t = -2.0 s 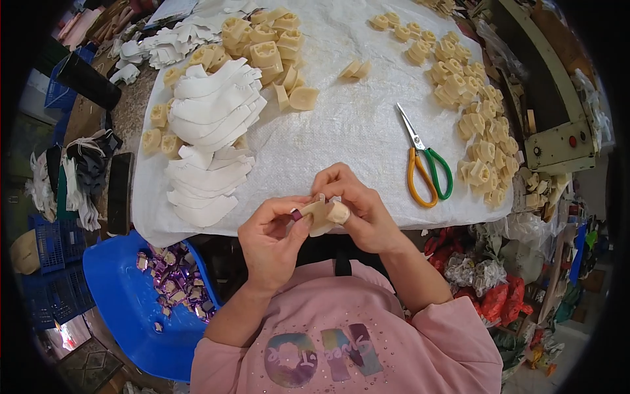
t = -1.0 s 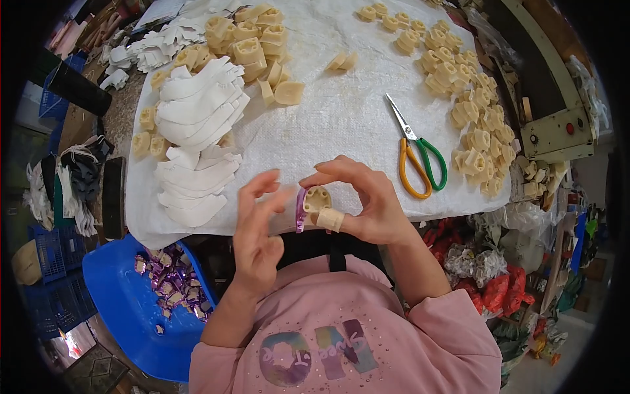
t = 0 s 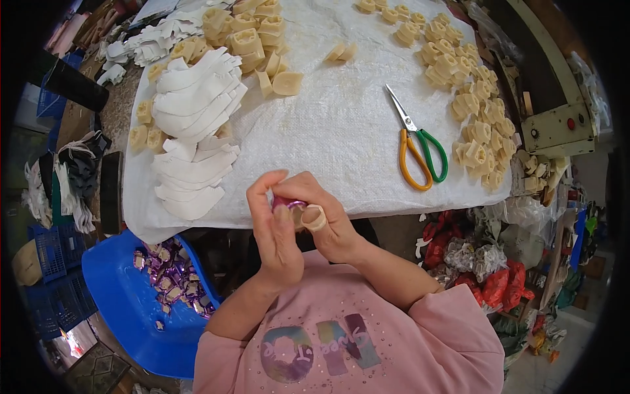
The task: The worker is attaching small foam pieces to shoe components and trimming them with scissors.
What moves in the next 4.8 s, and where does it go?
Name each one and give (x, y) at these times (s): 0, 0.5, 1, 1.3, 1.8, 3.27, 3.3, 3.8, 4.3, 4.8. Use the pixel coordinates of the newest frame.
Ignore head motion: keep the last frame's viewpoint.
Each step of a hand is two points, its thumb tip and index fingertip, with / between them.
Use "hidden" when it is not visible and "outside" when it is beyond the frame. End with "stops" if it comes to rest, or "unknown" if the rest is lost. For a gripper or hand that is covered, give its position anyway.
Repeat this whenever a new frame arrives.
beige shoe heel with purple foil wrap: (294, 211) (286, 200) (298, 193) (302, 206) (303, 211) (159, 270) (159, 271) hidden hidden hidden
curved white and purple strip: (191, 208) (191, 208) (191, 208) (191, 208) (191, 208) (191, 208) (191, 208) (205, 212) (235, 147) (236, 186)
left hand: (275, 206)/(271, 171) (263, 199)/(272, 157) (312, 210)/(292, 172) (300, 214)/(296, 181) (314, 211)/(293, 192) (162, 269)/(139, 264) (164, 264)/(141, 256) (164, 206)/(156, 188) (170, 199)/(164, 186) (241, 204)/(258, 190)
right hand: (293, 213)/(276, 195) (298, 198)/(279, 176) (306, 193)/(303, 179) (310, 179)/(306, 192) (313, 183)/(301, 190) (216, 219)/(201, 207) (215, 218)/(201, 206) (221, 205)/(214, 199) (245, 156)/(244, 153) (271, 191)/(262, 181)

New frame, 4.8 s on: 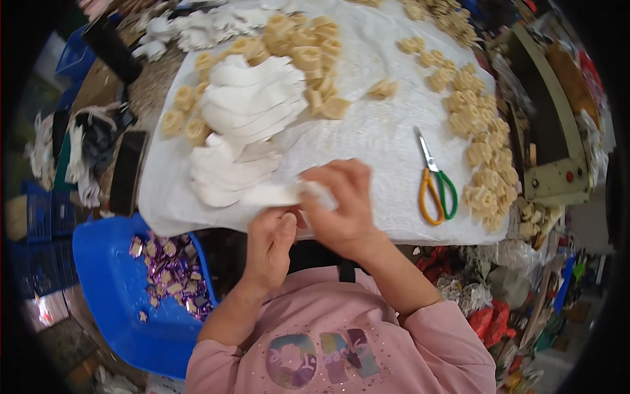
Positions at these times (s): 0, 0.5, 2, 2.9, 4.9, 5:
beige plastic shoe heel: (378, 89) (379, 90) (339, 226) (328, 216) (331, 233) (332, 229)
beige plastic shoe heel: (390, 90) (391, 92) (381, 153) stops
curved white and purple strip: (279, 195) (285, 194) (294, 205) (302, 212) (341, 219) (341, 218)
left hand: (285, 213)/(297, 202) (282, 197)/(308, 197) (298, 218)/(322, 194) (291, 218)/(300, 202) (318, 240)/(323, 240) (321, 238)/(327, 236)
right hand: (312, 206)/(311, 196) (396, 80)/(397, 88) (338, 224)/(352, 214) (340, 223)/(339, 217) (366, 214)/(347, 209) (367, 217)/(346, 214)

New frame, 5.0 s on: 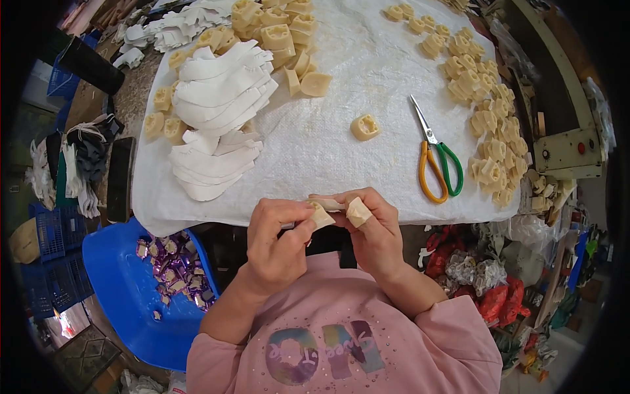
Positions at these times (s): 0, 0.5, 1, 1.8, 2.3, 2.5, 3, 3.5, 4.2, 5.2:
beige plastic shoe heel: (318, 217) (312, 207) (312, 215) (328, 211) (332, 195) (318, 214) (325, 232) (306, 210) (311, 209) (313, 212)
curved white and purple strip: (327, 204) (306, 195) (306, 213) (314, 209) (315, 204) (304, 208) (329, 247) (299, 206) (306, 225) (325, 205)
left hand: (307, 227)/(311, 224) (304, 214)/(303, 217) (311, 218)/(310, 218) (322, 209)/(313, 202) (305, 223)/(308, 184) (308, 215)/(311, 171) (311, 225)/(309, 177) (301, 211)/(293, 172) (311, 224)/(304, 189) (329, 214)/(302, 206)
right hand: (355, 201)/(333, 199) (331, 202)/(322, 187) (321, 215)/(310, 185) (331, 201)/(332, 197) (330, 215)/(332, 174) (319, 226)/(317, 191) (311, 215)/(308, 217) (317, 219)/(296, 194) (331, 187)/(322, 182) (341, 190)/(312, 190)

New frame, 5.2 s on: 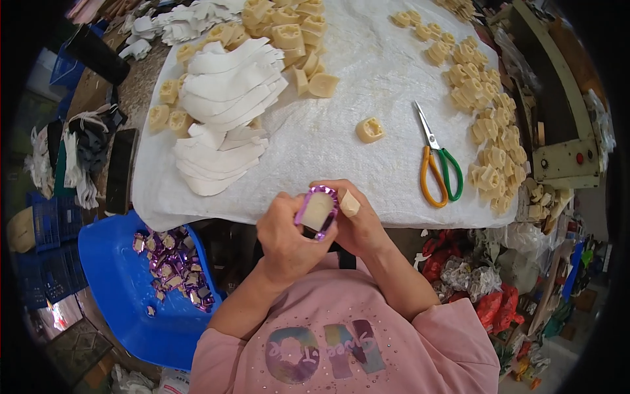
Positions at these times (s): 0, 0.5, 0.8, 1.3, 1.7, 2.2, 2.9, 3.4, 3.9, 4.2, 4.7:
beige plastic shoe heel: (317, 211) (240, 216) (165, 260) hidden hidden hidden hidden hidden hidden hidden hidden
beige plastic shoe heel: (370, 130) (370, 130) (370, 130) (370, 130) (370, 130) (370, 130) (367, 130) (359, 141) (343, 170) (346, 193) (326, 210)
curved white and purple strip: (329, 204) (250, 209) (170, 254) hidden hidden hidden hidden hidden hidden hidden hidden
curved white and purple strip: hidden hidden hidden hidden (193, 148) (345, 136) (288, 176) (293, 180) (276, 179) (284, 179) (283, 192)
left hand: (332, 214)/(306, 204) (252, 218)/(223, 208) (175, 261)/(150, 255) (186, 161)/(178, 138) (197, 155)/(189, 138) (195, 161)/(196, 143) (276, 175)/(298, 165) (278, 179)/(296, 167) (263, 179)/(282, 165) (269, 182)/(290, 167) (292, 203)/(317, 180)
right hand: (345, 189)/(317, 189) (280, 191)/(270, 173) (241, 165)/(219, 153) (203, 151)/(199, 148) (217, 152)/(206, 150) (371, 105)/(378, 107) (378, 146)/(378, 117) (368, 157)/(375, 136) (354, 171)/(350, 161) (346, 199)/(348, 174) (330, 209)/(338, 197)

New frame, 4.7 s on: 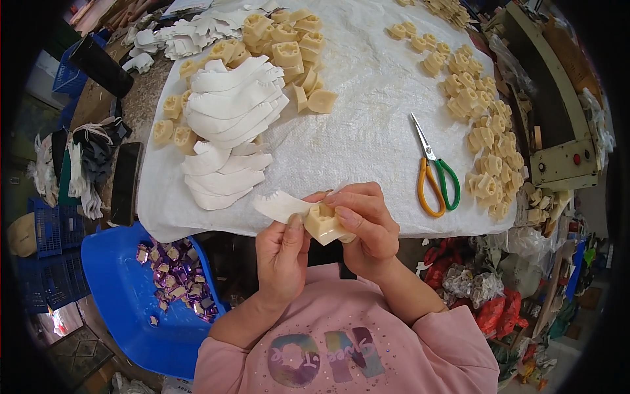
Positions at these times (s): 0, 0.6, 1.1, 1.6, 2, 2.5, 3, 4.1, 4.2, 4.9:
beige plastic shoe heel: (324, 224) (317, 215) (319, 208) (328, 227) (315, 222) (311, 229) (325, 220) (322, 219) (324, 219) (327, 217)
curved white and purple strip: (283, 207) (288, 207) (310, 207) (319, 222) (304, 223) (326, 208) (316, 212) (309, 217) (310, 218) (315, 220)
left hand: (292, 217)/(315, 195) (284, 215)/(296, 196) (305, 220)/(307, 199) (322, 225)/(317, 219) (308, 226)/(311, 231) (305, 237)/(305, 239) (320, 232)/(320, 232) (319, 220)/(314, 210) (320, 219)/(314, 210) (320, 232)/(321, 227)
right hand: (329, 223)/(335, 211) (330, 220)/(327, 210) (335, 223)/(324, 209) (332, 228)/(326, 217) (328, 232)/(322, 220) (344, 209)/(328, 200) (346, 219)/(327, 210) (327, 224)/(319, 207) (326, 222)/(320, 205) (331, 224)/(321, 191)

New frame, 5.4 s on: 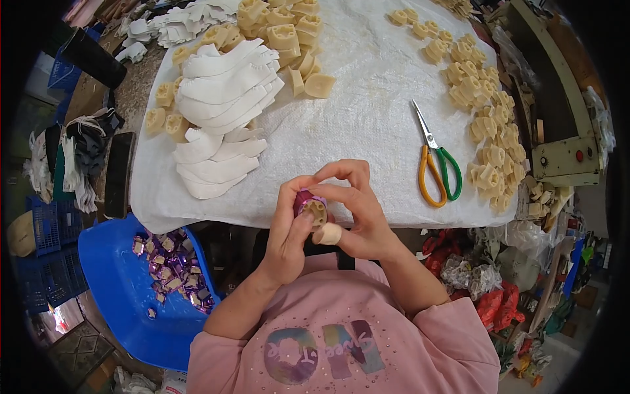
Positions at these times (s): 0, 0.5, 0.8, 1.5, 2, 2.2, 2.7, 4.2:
beige plastic shoe heel: (314, 212) (320, 225) (310, 207) (315, 198) (317, 208) (324, 211) (317, 207) hidden
curved white and purple strip: (303, 200) (326, 237) (296, 195) (318, 193) (310, 223) (322, 229) (329, 198) hidden
left hand: (308, 207)/(312, 172) (305, 215)/(306, 172) (297, 203)/(294, 167) (326, 222)/(296, 163) (315, 221)/(319, 187) (327, 221)/(317, 192) (333, 211)/(304, 195) (176, 235)/(157, 222)
right hand: (314, 221)/(311, 190) (309, 211)/(298, 205) (317, 210)/(295, 188) (323, 200)/(321, 181) (329, 196)/(325, 196) (337, 192)/(325, 189) (336, 191)/(313, 186) (246, 148)/(224, 140)

